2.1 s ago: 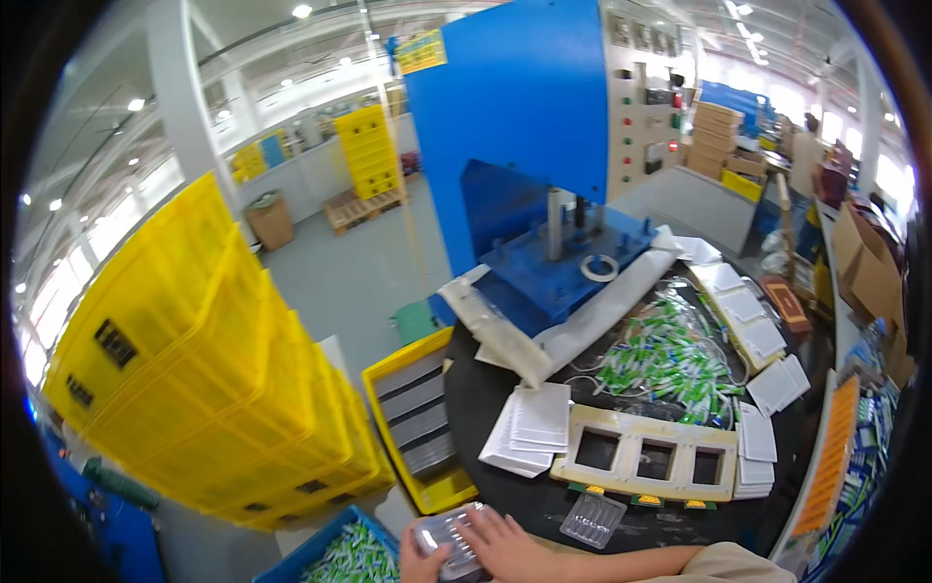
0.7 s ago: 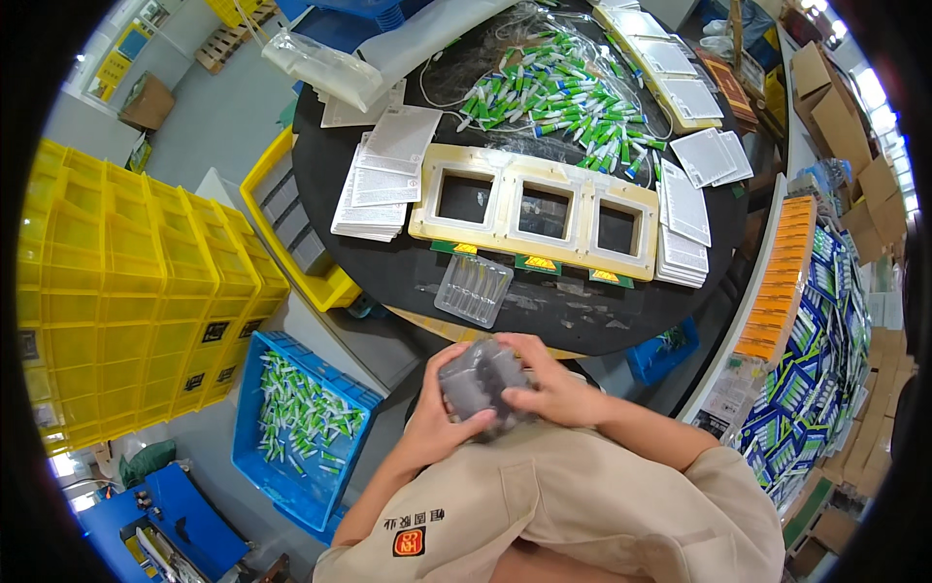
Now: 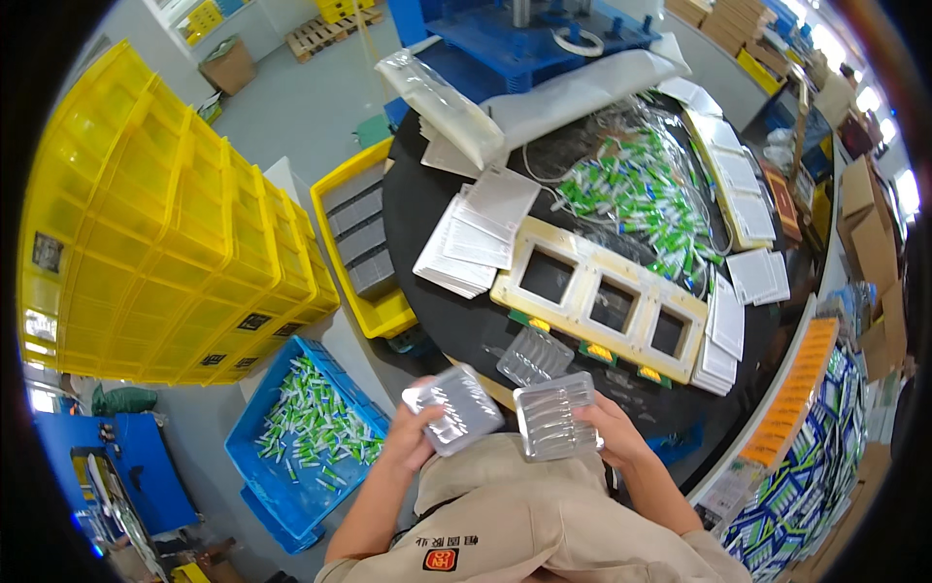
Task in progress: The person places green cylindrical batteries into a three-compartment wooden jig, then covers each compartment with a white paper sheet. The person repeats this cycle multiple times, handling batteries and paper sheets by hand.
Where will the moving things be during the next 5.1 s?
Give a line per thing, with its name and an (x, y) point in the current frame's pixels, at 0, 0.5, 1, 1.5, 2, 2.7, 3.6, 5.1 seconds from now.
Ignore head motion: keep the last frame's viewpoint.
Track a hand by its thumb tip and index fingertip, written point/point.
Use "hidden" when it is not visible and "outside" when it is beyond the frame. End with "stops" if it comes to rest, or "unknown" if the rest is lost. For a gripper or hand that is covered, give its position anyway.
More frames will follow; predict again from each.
stack of clear plastic blister trays: (453, 408) (383, 297) (383, 309) (390, 308) (390, 308) (390, 308) hidden hidden
stack of clear plastic blister trays: (556, 417) (577, 407) (656, 404) (606, 389) (605, 383) (614, 385) stops
single clear blister tray: hidden hidden hidden hidden hidden (542, 366) (549, 273) (549, 274)
single clear blister tray: hidden hidden hidden hidden hidden (612, 388) (612, 305) (612, 305)
left hand: (446, 411)/(433, 379) (379, 309)/(394, 292) (378, 316)/(387, 303) (396, 348)/(391, 339) (508, 382)/(512, 376) (513, 395)/(514, 394) (542, 323)/(544, 303) (575, 408)/(581, 359)
right hand: (571, 414)/(562, 392) (598, 415)/(598, 395) (655, 425)/(662, 423) (605, 408)/(636, 410) (592, 416)/(597, 406) (608, 417)/(612, 416) (594, 395)/(605, 377) (602, 411)/(604, 408)

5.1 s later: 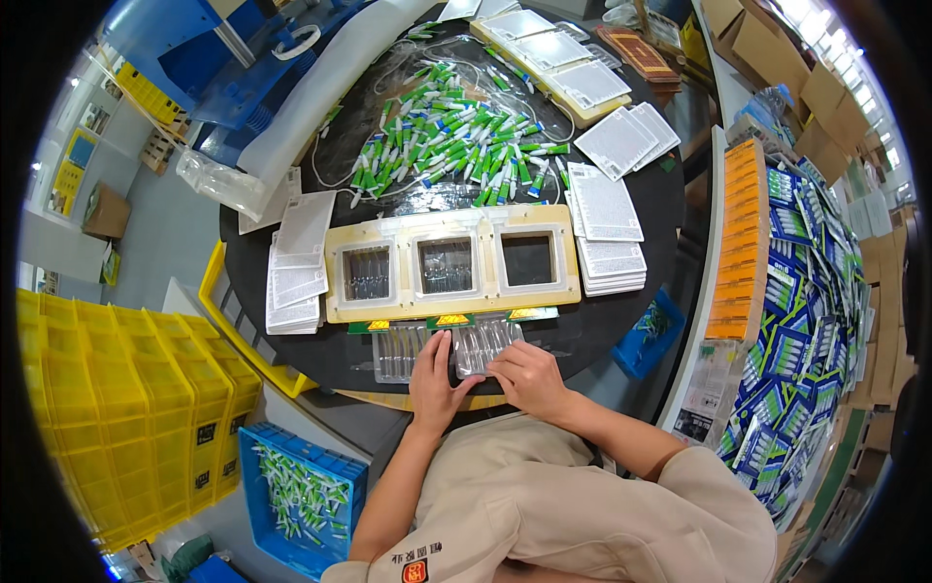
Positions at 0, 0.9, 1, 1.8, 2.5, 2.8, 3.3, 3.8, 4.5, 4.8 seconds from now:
single clear blister tray: (489, 347) (529, 259) stops
green and white tube: hidden hidden hidden (358, 195) (315, 272) (330, 269) (344, 265) stops
green and white tube: hidden hidden hidden hidden (397, 163) (383, 178) (354, 261) stops
green and white tube: hidden hidden hidden hidden hidden hidden hidden (347, 194) (353, 266) (357, 261)
green and white tube: hidden hidden hidden hidden hidden hidden hidden (375, 173) (396, 264) (377, 261)
left hand: (479, 378)/(447, 333) (489, 378)/(488, 351) (494, 380)/(492, 351) (375, 175)/(359, 184) (323, 283)/(322, 273) (355, 296)/(349, 284) (369, 301)/(359, 287) (357, 214)/(353, 205) (378, 304)/(376, 284) (379, 299)/(376, 280)
right hand: (495, 375)/(494, 371) (543, 326)/(551, 321) (544, 307)/(550, 303) (539, 277)/(556, 243) (388, 169)/(417, 173) (396, 197)/(397, 187) (383, 299)/(373, 282) (396, 192)/(389, 187) (421, 281)/(419, 266) (401, 281)/(399, 267)

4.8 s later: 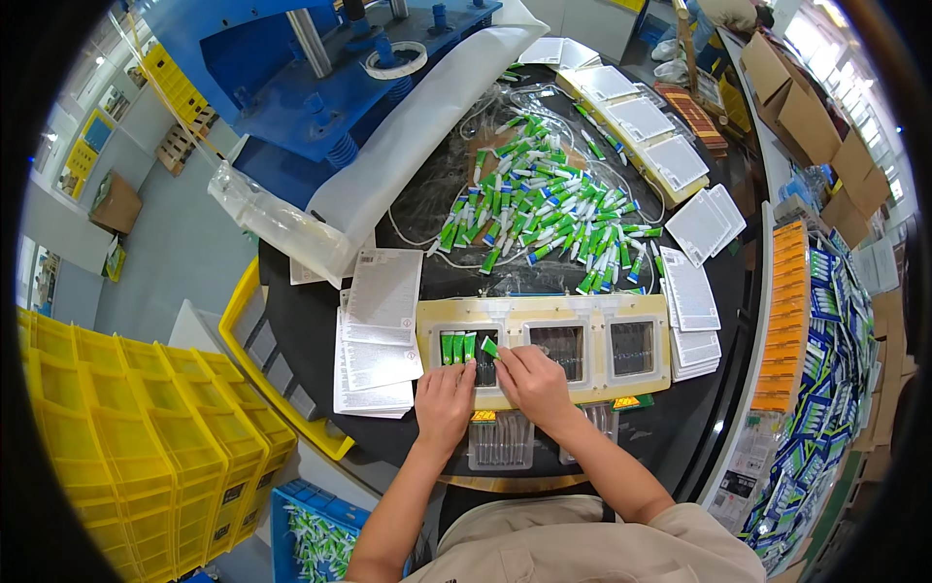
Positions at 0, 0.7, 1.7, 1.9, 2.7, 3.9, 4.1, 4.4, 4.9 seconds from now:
green and white tube: hidden hidden hidden hidden (489, 216) (542, 346) stops
green and white tube: hidden hidden hidden hidden (548, 257) (554, 350) stops
green and white tube: hidden hidden hidden hidden hidden (555, 264) (548, 256) (554, 255) (616, 335)
left hand: (470, 380)/(473, 362) (471, 388)/(471, 365) (484, 395)/(481, 363) (483, 394)/(480, 363) (507, 242)/(497, 237) (540, 379)/(535, 358) (549, 385)/(546, 362) (535, 326)/(533, 311) (551, 259)/(559, 253)
right hand: (500, 365)/(502, 350) (501, 332)/(498, 324) (497, 371)/(498, 350) (492, 376)/(493, 352) (554, 278)/(554, 270) (566, 270)/(565, 266) (544, 257)/(555, 258) (548, 264)/(559, 248) (618, 331)/(610, 318)

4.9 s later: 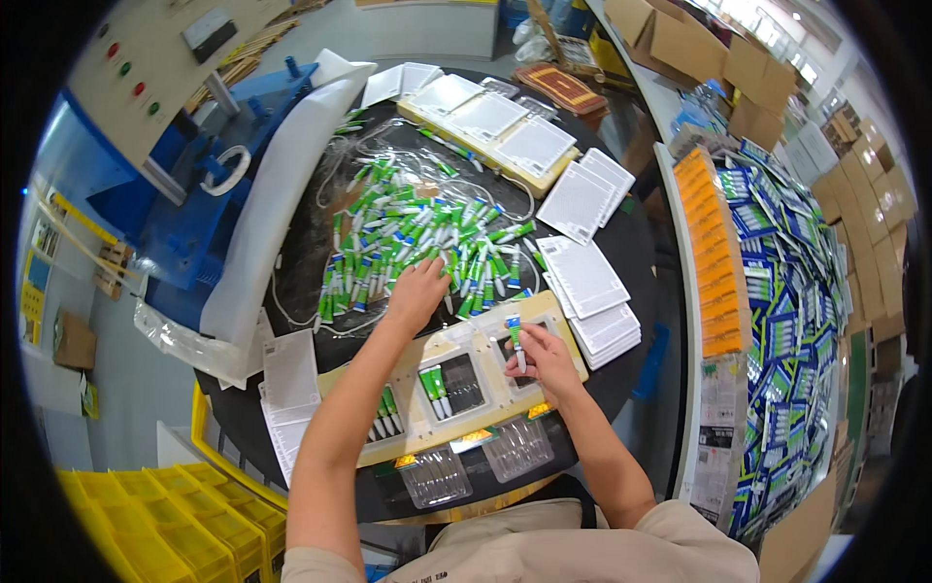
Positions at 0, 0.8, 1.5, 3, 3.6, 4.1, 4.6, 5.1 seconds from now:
green and white tube: (517, 344) (509, 379) (459, 372) (463, 381) stops
green and white tube: (443, 267) (436, 273) (447, 375) (453, 386) stops
green and white tube: hidden hidden hidden hidden (527, 318) (517, 356) (517, 356) (510, 354)
green and white tube: hidden hidden hidden hidden (461, 250) (467, 304) (525, 356) (520, 354)
green and white tube: hidden hidden hidden hidden hidden (535, 253) (535, 251) (536, 347)
left hand: (434, 292)/(440, 284) (439, 301)/(440, 295) (469, 414)/(458, 387) (473, 426)/(456, 384) (476, 278)/(467, 268) (475, 309)/(476, 295) (534, 382)/(524, 364) (509, 367)/(493, 357)
right hand: (516, 341)/(508, 329) (513, 387)/(511, 373) (477, 400)/(465, 382) (479, 362)/(481, 351) (525, 328)/(521, 319) (520, 306)/(513, 291) (534, 267)/(533, 258) (548, 362)/(546, 351)

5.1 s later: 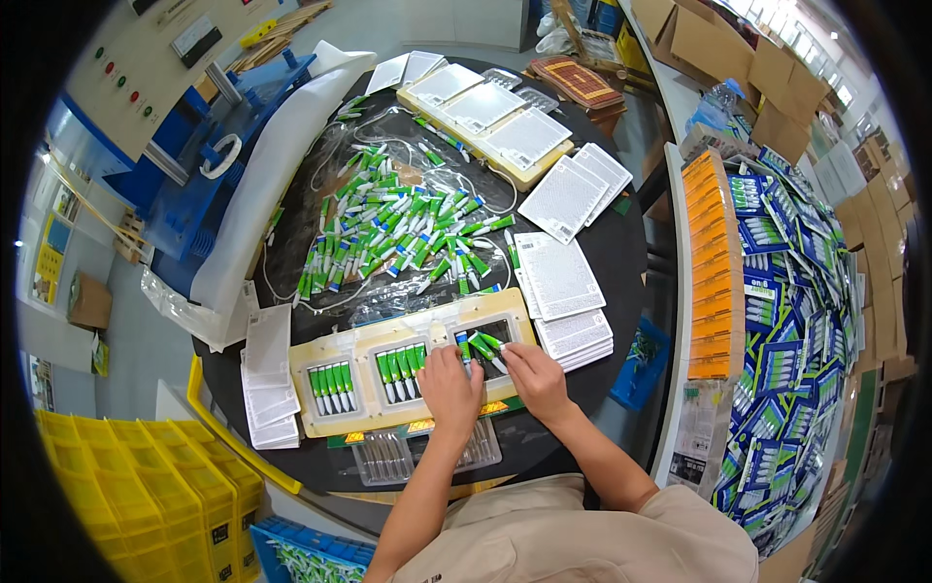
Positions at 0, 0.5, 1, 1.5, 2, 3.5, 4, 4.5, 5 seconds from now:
green and white tube: (495, 344) (485, 348) (485, 344) (523, 348) (505, 347) (484, 341) stops
left hand: (473, 361)/(457, 349) (457, 368)/(439, 350) (462, 368)/(449, 359) (502, 381)/(481, 361) (471, 366)/(448, 345) (475, 391)/(469, 358) (476, 390)/(469, 358) (468, 382)/(462, 352) (433, 289)/(429, 280)
right hand: (510, 361)/(507, 349) (492, 368)/(496, 353) (475, 371)/(478, 360) (514, 354)/(511, 337) (503, 355)/(507, 335) (477, 372)/(487, 367) (488, 371)/(483, 358) (488, 358)/(488, 339) (503, 306)/(496, 295)

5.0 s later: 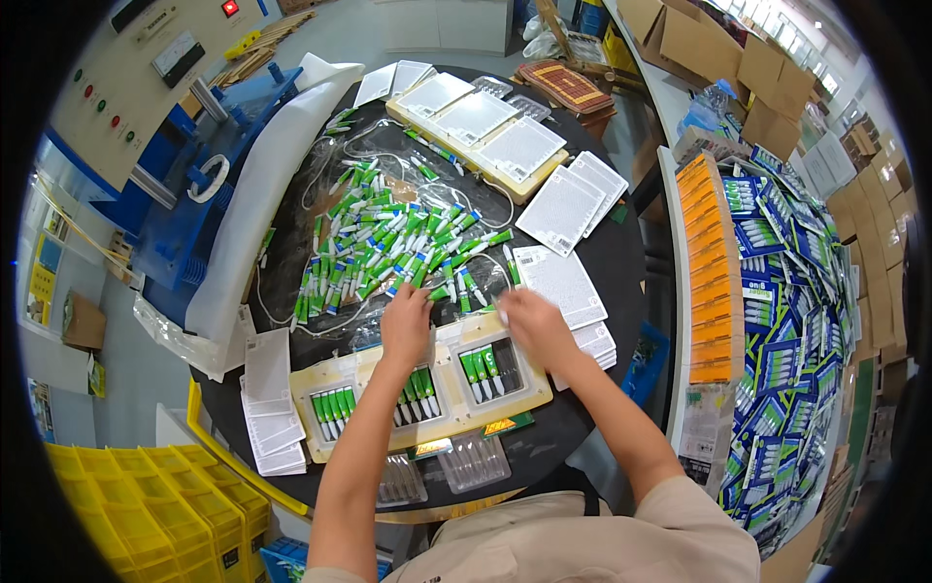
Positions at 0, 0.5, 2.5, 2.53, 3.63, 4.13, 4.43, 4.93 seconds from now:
green and white tube: (502, 312) (497, 361) stops
green and white tube: (418, 281) (483, 374) (504, 363) (504, 363) (515, 358) (507, 355) stops
left hand: (432, 308)/(428, 298) (479, 396)/(490, 378) (499, 398)/(491, 365) (499, 398)/(491, 366) (507, 406)/(497, 369) (507, 407)/(499, 370) (507, 407)/(499, 369) (341, 421)/(321, 399)
right hand: (504, 322)/(497, 312) (517, 370)/(505, 358) (504, 378)/(507, 358) (504, 377)/(508, 358) (522, 372)/(523, 355) (510, 373)/(514, 354) (510, 374)/(506, 354) (573, 314)/(553, 294)

